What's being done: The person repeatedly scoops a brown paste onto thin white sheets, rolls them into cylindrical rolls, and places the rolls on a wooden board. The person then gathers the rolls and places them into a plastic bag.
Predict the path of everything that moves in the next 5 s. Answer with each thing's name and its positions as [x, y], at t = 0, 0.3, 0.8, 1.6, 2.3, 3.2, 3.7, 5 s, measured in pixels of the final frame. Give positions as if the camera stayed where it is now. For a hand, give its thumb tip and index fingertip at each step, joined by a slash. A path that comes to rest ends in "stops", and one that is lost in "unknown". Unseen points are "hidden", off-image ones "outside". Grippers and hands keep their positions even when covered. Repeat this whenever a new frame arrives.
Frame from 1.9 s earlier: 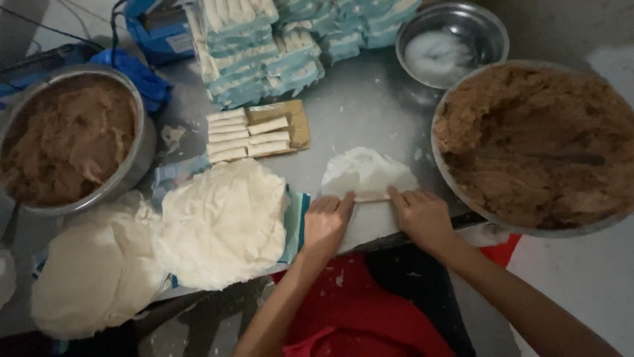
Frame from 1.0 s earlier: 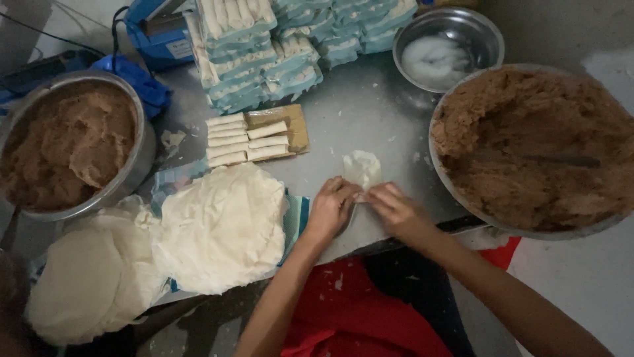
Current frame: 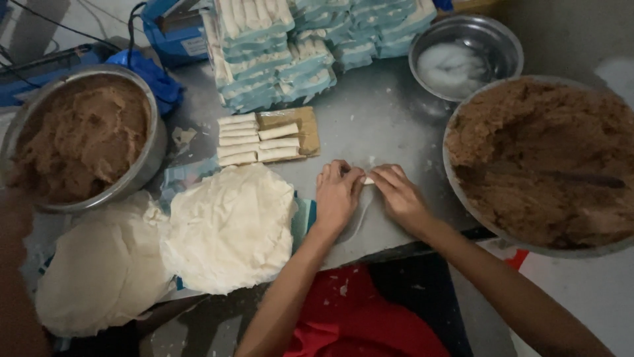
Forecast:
thin white wrapper roll: [367, 180] [369, 171] [357, 162] [268, 114] [279, 126] stops
thin white wrapper roll: hidden hidden hidden hidden [245, 202] [223, 208] [318, 218] [380, 216]
left hand: [364, 178]/[361, 177] [363, 170]/[360, 170] [350, 150]/[350, 144] [354, 249]/[358, 232] [227, 179]/[227, 175] [193, 183]/[190, 169] [283, 211]/[282, 190] [343, 227]/[344, 203]
right hand: [381, 180]/[368, 175] [381, 169]/[370, 167] [372, 178]/[361, 165] [285, 117]/[272, 111] [261, 180]/[265, 172] [237, 171]/[238, 168] [342, 187]/[336, 192] [363, 210]/[355, 183]

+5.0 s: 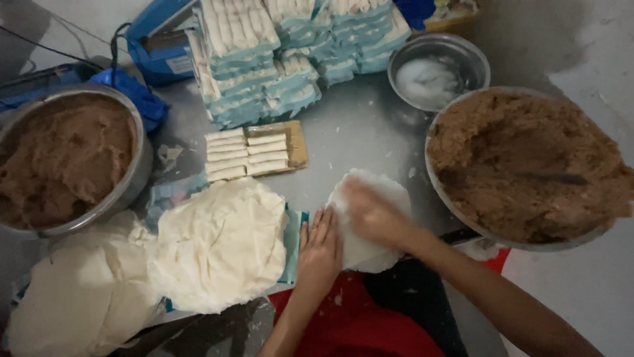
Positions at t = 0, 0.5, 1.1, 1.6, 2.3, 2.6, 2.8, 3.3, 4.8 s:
thin white wrapper roll: [371, 223] [369, 218] [370, 219] [372, 218] [370, 217] [370, 218] [369, 217] [370, 220] [370, 201]
metal fork: [553, 179] [553, 179] [531, 170] [514, 164] [395, 242] [401, 247] [414, 244] [404, 266] [546, 221]
left hand: [335, 236]/[334, 213] [364, 272]/[367, 258] [375, 268]/[375, 260] [377, 265]/[378, 257] [375, 254]/[373, 258] [374, 259]/[373, 261] [368, 262]/[373, 262] [365, 265]/[361, 239] [349, 222]/[354, 215]
right hand: [353, 218]/[345, 192] [442, 240]/[426, 210] [540, 170]/[534, 174] [530, 204]/[519, 165] [434, 241]/[443, 243] [441, 247]/[431, 248] [449, 258]/[433, 247] [437, 274]/[423, 269] [396, 221]/[390, 216]

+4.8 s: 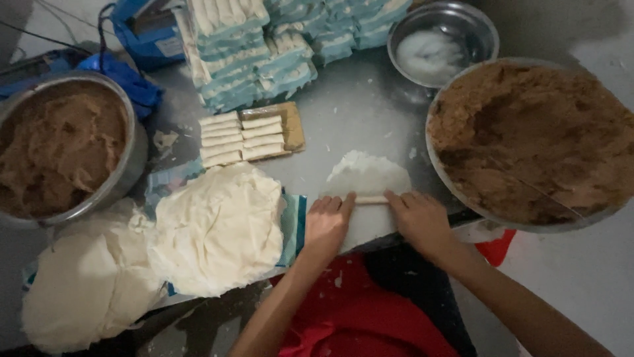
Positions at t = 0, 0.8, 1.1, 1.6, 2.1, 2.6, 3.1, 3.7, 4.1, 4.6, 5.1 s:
thin white wrapper roll: [368, 182] [366, 177] [362, 175] [355, 171] [353, 161] [360, 148] [285, 120] [253, 114] [258, 118] stops
thin white wrapper roll: hidden hidden hidden hidden hidden hidden hidden hidden [235, 216] [181, 235] [235, 238]
left hand: [347, 205]/[352, 198] [359, 187]/[362, 188] [357, 190]/[357, 190] [350, 172]/[348, 173] [349, 159]/[347, 158] [336, 180]/[327, 163] [298, 229]/[296, 212] [267, 216]/[263, 203] [217, 206]/[223, 204] [158, 225]/[140, 198] [253, 239]/[259, 237]
right hand: [395, 203]/[389, 197] [380, 194]/[375, 190] [374, 189]/[366, 185] [366, 181]/[357, 175] [367, 166]/[354, 157] [357, 175]/[345, 159] [289, 122]/[278, 118] [268, 125]/[246, 107] [247, 211]/[242, 195] [190, 188]/[184, 189] [250, 230]/[248, 218]

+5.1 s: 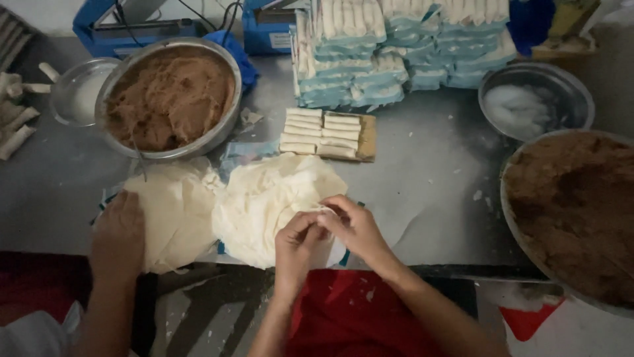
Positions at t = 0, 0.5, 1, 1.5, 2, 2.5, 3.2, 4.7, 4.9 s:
thin white wrapper roll: [307, 216] [324, 210] [264, 189] [304, 209] [331, 156] [432, 194] [430, 219] stops
left hand: [327, 221]/[333, 222] [324, 223]/[322, 213] [213, 164]/[221, 162] [301, 179]/[304, 182] [324, 126]/[323, 121] [393, 204]/[399, 202] [394, 244]/[405, 240] [417, 261]/[423, 253] [412, 258]/[421, 251]
right hand: [320, 214]/[318, 203] [335, 202]/[326, 191] [346, 209]/[345, 187] [320, 200]/[319, 180] [352, 148]/[346, 141] [455, 238]/[454, 230] [480, 126]/[488, 132] outside outside

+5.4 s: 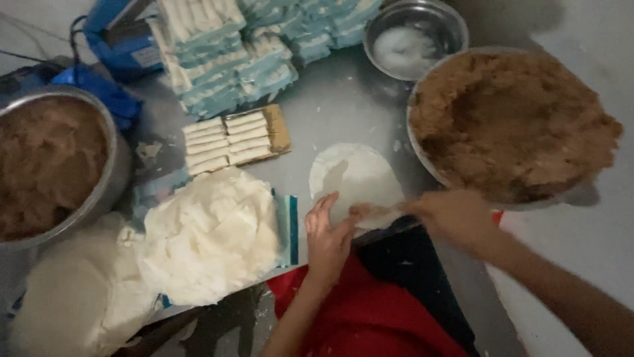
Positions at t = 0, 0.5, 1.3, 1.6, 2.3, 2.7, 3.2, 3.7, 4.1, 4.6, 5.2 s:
thin white wrapper roll: [356, 183] [354, 186] [351, 175] [351, 172] [345, 166] [347, 167] [345, 162] [339, 163] [337, 154] [332, 139] [282, 116]
metal fork: [388, 209] [379, 215] [544, 130] [544, 130] [544, 130] [544, 130] [544, 130] [544, 130] [544, 130] [544, 130] hidden
left hand: [354, 222]/[357, 218] [352, 233]/[354, 232] [359, 208]/[355, 209] [355, 199]/[350, 199] [336, 188]/[335, 181] [343, 184]/[346, 177] [341, 172]/[345, 168] [336, 164]/[334, 163] [332, 151]/[330, 154] [332, 184]/[331, 169] [293, 194]/[293, 177]
right hand: [417, 217]/[411, 222] [416, 207]/[410, 215] [361, 210]/[361, 209] [362, 201]/[356, 199] [374, 178]/[366, 174] [365, 184]/[355, 179] [357, 178]/[348, 174] [348, 163]/[339, 160] [350, 158]/[338, 152] [343, 156]/[326, 144] [295, 119]/[275, 111]

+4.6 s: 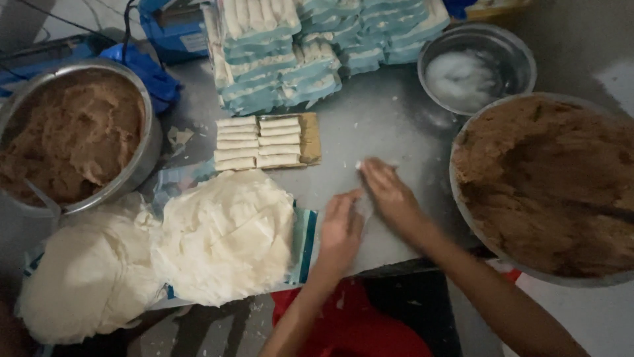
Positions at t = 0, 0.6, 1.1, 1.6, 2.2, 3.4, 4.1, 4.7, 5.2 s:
thin white wrapper roll: [279, 131] [279, 131] [279, 131] [279, 131] [351, 142] [363, 145] [363, 145] [363, 145] hidden
thin white wrapper roll: [279, 122] [279, 122] [279, 122] [279, 122] [350, 134] [361, 137] [361, 137] [361, 137] hidden
thin white wrapper roll: [369, 166] [320, 130] [268, 119] [275, 119] [346, 127] [358, 130] [358, 130] [358, 130] hidden
wooden board with rolls: [268, 142] [268, 142] [268, 142] [261, 143] [341, 153] [349, 154] [354, 160] stops
teal printed plastic bag: [184, 178] [184, 178] [184, 178] [184, 178] [184, 178] [167, 159] [207, 186] [224, 203] [210, 202]
left hand: [360, 214]/[362, 198] [319, 218]/[321, 201] [251, 176]/[239, 146] [207, 110]/[210, 109] [305, 128]/[302, 123] [205, 149]/[206, 145] [192, 205]/[198, 200] [249, 217]/[244, 248] [167, 219]/[178, 199]
right hand: [376, 185]/[361, 170] [333, 135]/[313, 124] [273, 124]/[264, 112] [289, 126]/[297, 101] [360, 129]/[368, 112] [356, 142]/[357, 121] [254, 180]/[227, 171] [261, 209]/[259, 204] [338, 157]/[344, 127]

